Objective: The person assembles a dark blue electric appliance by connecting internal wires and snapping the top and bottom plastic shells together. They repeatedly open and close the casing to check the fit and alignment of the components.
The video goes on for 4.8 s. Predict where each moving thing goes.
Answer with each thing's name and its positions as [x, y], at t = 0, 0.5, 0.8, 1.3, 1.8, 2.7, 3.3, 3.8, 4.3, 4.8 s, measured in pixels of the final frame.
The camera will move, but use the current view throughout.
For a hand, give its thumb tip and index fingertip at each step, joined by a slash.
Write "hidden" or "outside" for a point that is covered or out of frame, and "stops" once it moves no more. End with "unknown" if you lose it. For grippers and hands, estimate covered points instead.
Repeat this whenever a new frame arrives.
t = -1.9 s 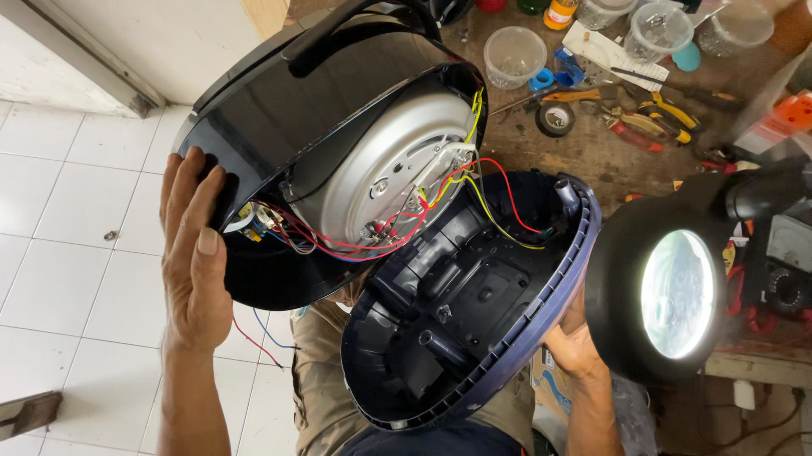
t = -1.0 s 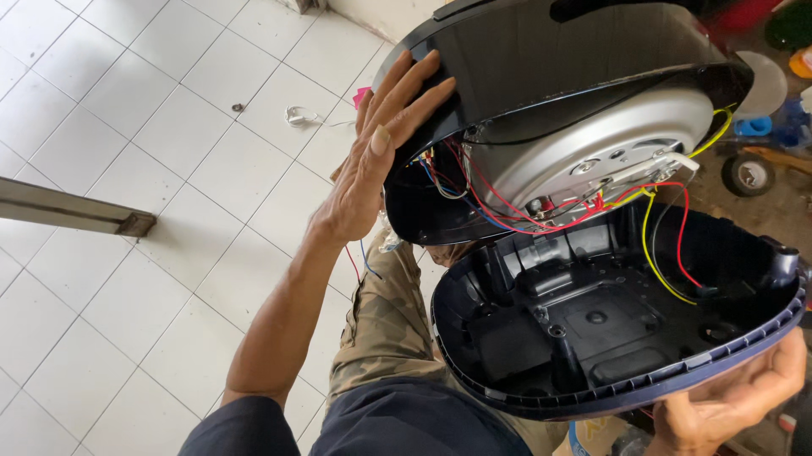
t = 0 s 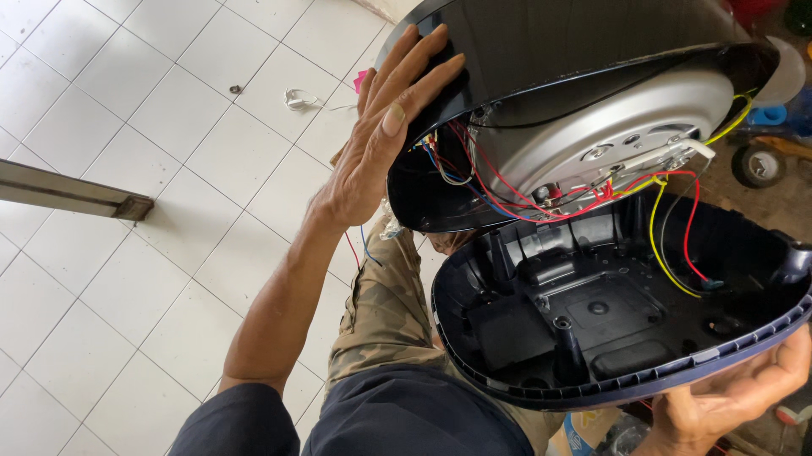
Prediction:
dark blue rice cooker body: [571, 101] [573, 102] [574, 104] [563, 79] [556, 91] [551, 105] [550, 110] [558, 109] [549, 107] [555, 93]
dark blue plastic bottom shell: [618, 304] [618, 304] [619, 300] [613, 240] [622, 305] [635, 310] [637, 315] [639, 314] [635, 311] [634, 241]
left hand: [399, 119]/[461, 67] [404, 121]/[463, 67] [411, 122]/[465, 68] [422, 131]/[458, 70] [429, 132]/[460, 71] [467, 216]/[475, 196] [469, 218]/[473, 201] [475, 219]/[468, 194] [484, 235]/[468, 189] [471, 314]/[460, 247]
right hand: [664, 359]/[799, 319] [668, 359]/[796, 323] [673, 350]/[798, 321] [674, 279]/outside [722, 326]/outside [713, 358]/outside [713, 356]/outside [716, 358]/outside [712, 356]/outside [703, 271]/outside

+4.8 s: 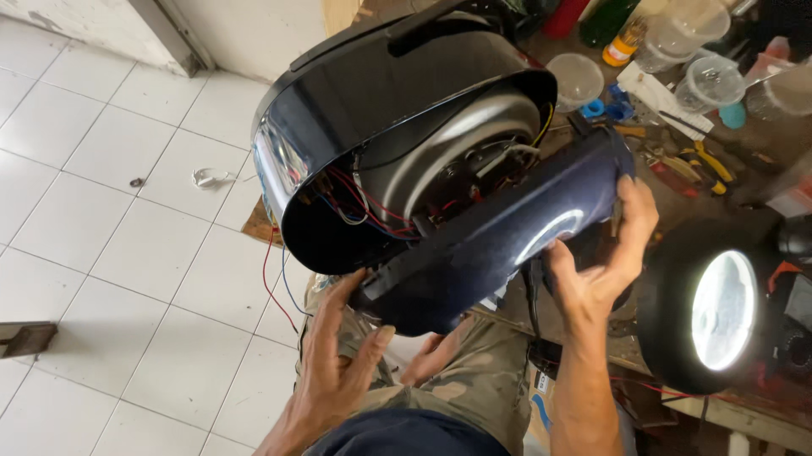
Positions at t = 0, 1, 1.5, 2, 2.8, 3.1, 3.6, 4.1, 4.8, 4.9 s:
dark blue rice cooker body: [400, 133] [391, 88] [393, 88] [390, 89] [384, 78] [384, 81] [385, 81] [390, 78] [404, 79] [409, 82]
dark blue plastic bottom shell: [495, 234] [449, 181] [447, 179] [449, 194] [444, 180] [441, 186] [434, 186] [432, 177] stops
left hand: [384, 336]/[363, 279] [367, 295]/[271, 211] [373, 289]/[294, 200] [384, 293]/[304, 207] [380, 275]/[290, 196] [374, 284]/[289, 202] [338, 258]/[313, 144] [332, 217]/[329, 120] [322, 160]/[342, 102] [326, 159]/[347, 103]
right hand: [554, 244]/[624, 190] [517, 187]/[593, 130] [513, 195]/[591, 138] [519, 205]/[600, 147] [505, 178]/[575, 121] [501, 181]/[571, 126] [500, 177]/[570, 119] [492, 179]/[564, 124] [497, 170]/[567, 122] [500, 169]/[570, 122]

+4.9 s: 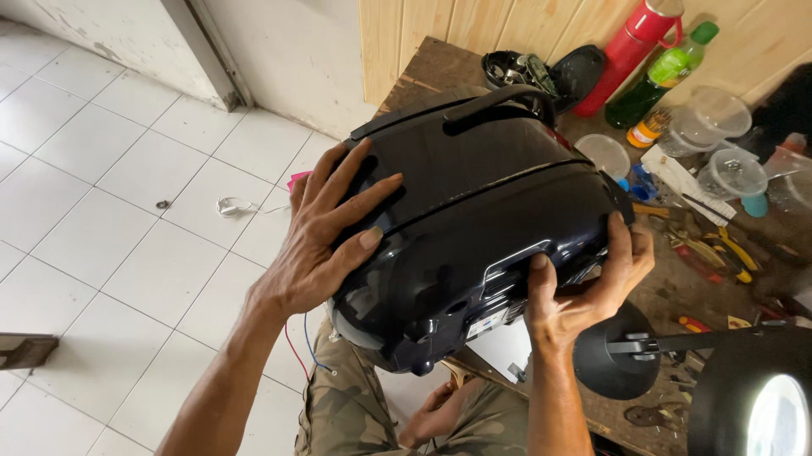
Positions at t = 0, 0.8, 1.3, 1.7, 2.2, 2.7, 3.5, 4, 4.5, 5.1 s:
dark blue rice cooker body: [454, 162] [443, 141] [444, 130] [442, 172] [399, 177] [385, 172] [380, 177] [384, 176] [383, 178] [400, 158]
dark blue plastic bottom shell: [482, 263] [494, 234] [491, 226] [462, 172] [408, 149] [389, 147] [380, 153] [384, 151] [384, 158] [399, 142]
left hand: [378, 239]/[399, 184] [422, 336]/[416, 177] [423, 287]/[411, 159] [399, 206]/[359, 104] [305, 161]/[290, 116] [269, 156]/[282, 132] [277, 160]/[278, 132] [294, 163]/[287, 130] [373, 98]/[321, 97] [433, 38]/[376, 21]
right hand: [544, 262]/[614, 223] [563, 221]/[614, 175] [557, 179]/[603, 136] [519, 103]/[559, 60] [493, 120]/[521, 88] [477, 117]/[522, 100] [476, 110]/[504, 93] [470, 120]/[492, 97] [463, 123]/[509, 103] [451, 134]/[511, 96]

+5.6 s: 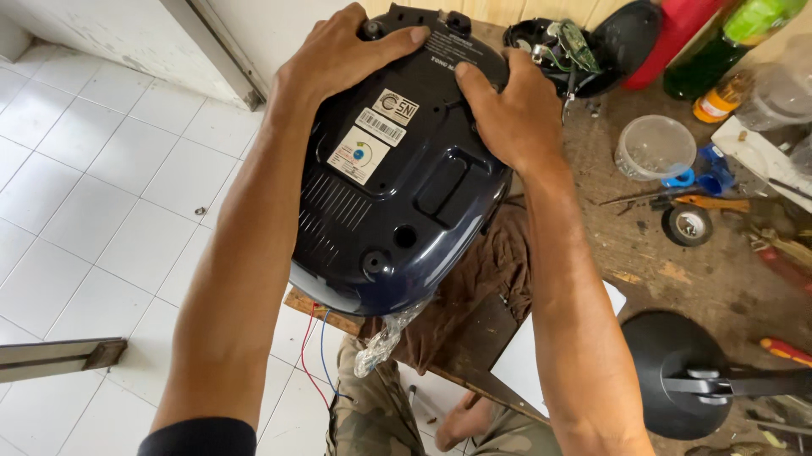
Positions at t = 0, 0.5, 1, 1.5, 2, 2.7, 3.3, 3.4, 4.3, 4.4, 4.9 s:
dark blue rice cooker body: [396, 177] [411, 173] [396, 177] [406, 181] [386, 196] [369, 221] stops
dark blue plastic bottom shell: [396, 162] [406, 160] [398, 159] [404, 159] [385, 170] [371, 199] stops
left hand: [420, 39]/[369, 55] outside [386, 28]/[341, 81] [288, 174]/[286, 187] [286, 170]/[277, 195] [290, 233]/[189, 295] [299, 233]/[174, 216] [417, 281]/[339, 191] [410, 326]/[376, 245] [392, 315]/[355, 240] [375, 276]/[303, 193]
right hand: [464, 75]/[482, 77] [472, 78]/[493, 68] [483, 77]/[494, 78] [479, 78]/[493, 73] [364, 110]/[375, 33] [383, 161]/[411, 99] [396, 158]/[421, 99] [392, 160]/[411, 101] [397, 155]/[415, 100] [404, 151]/[424, 95] [413, 150]/[434, 98]

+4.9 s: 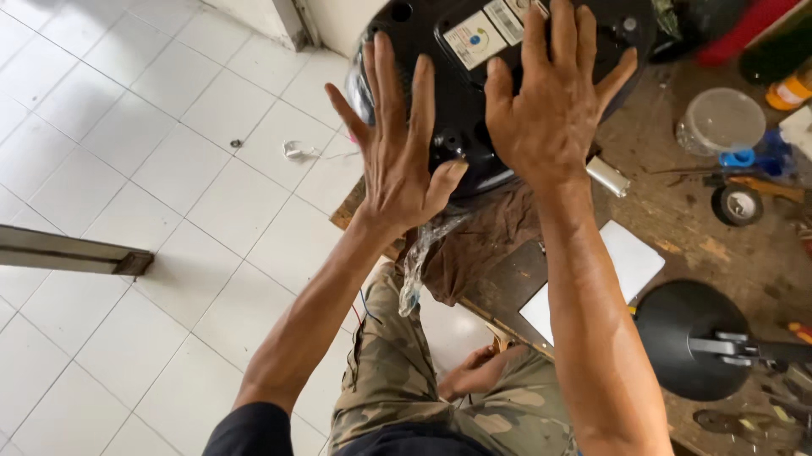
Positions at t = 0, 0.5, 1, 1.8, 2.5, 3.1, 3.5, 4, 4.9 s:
dark blue rice cooker body: [488, 89] [486, 92] [516, 111] [535, 142] [594, 113] [598, 95] [644, 127] [634, 146] [629, 212]
dark blue plastic bottom shell: [495, 63] [494, 65] [533, 85] [662, 162] [640, 143] [600, 194] [654, 239] [658, 254] [637, 349]
left hand: [454, 160]/[404, 63] [341, 83]/[353, 58] [440, 155]/[385, 72] [566, 309]/[518, 156] [560, 106]/[572, 22] [547, 57]/[485, 46] [575, 81]/[536, 93] [674, 167]/[636, 35] [605, 332]/[657, 239]
right hand: [496, 58]/[529, 4] [556, 84]/[657, 65] [649, 90]/[643, 84] [705, 221]/[677, 224] [663, 217]/[652, 221] [583, 272]/[613, 260] [700, 315]/[674, 255] [603, 248]/[572, 235] [636, 320]/[594, 312]

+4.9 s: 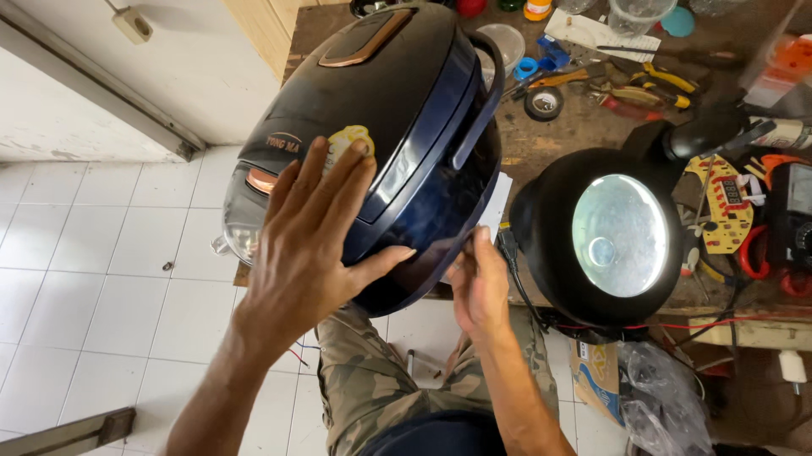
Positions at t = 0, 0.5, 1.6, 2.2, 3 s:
dark blue rice cooker body: [368, 158] [401, 164] [403, 176] [431, 172] [469, 151]
dark blue plastic bottom shell: [438, 253] [499, 233] hidden hidden hidden
black magnifying desk lamp: [606, 236] [606, 236] [723, 181] [700, 192] [700, 192]
brown cloth: [331, 275] [331, 275] [331, 275] [331, 275] [349, 250]
left hand: [412, 254]/[369, 168] [483, 282]/[466, 217] [488, 279]/[492, 199] [305, 184]/[319, 154] [326, 238]/[332, 233]
right hand: [483, 234]/[451, 245] [505, 232]/[489, 223] [574, 222]/[578, 190] [540, 241]/[524, 220] [607, 225]/[630, 191]

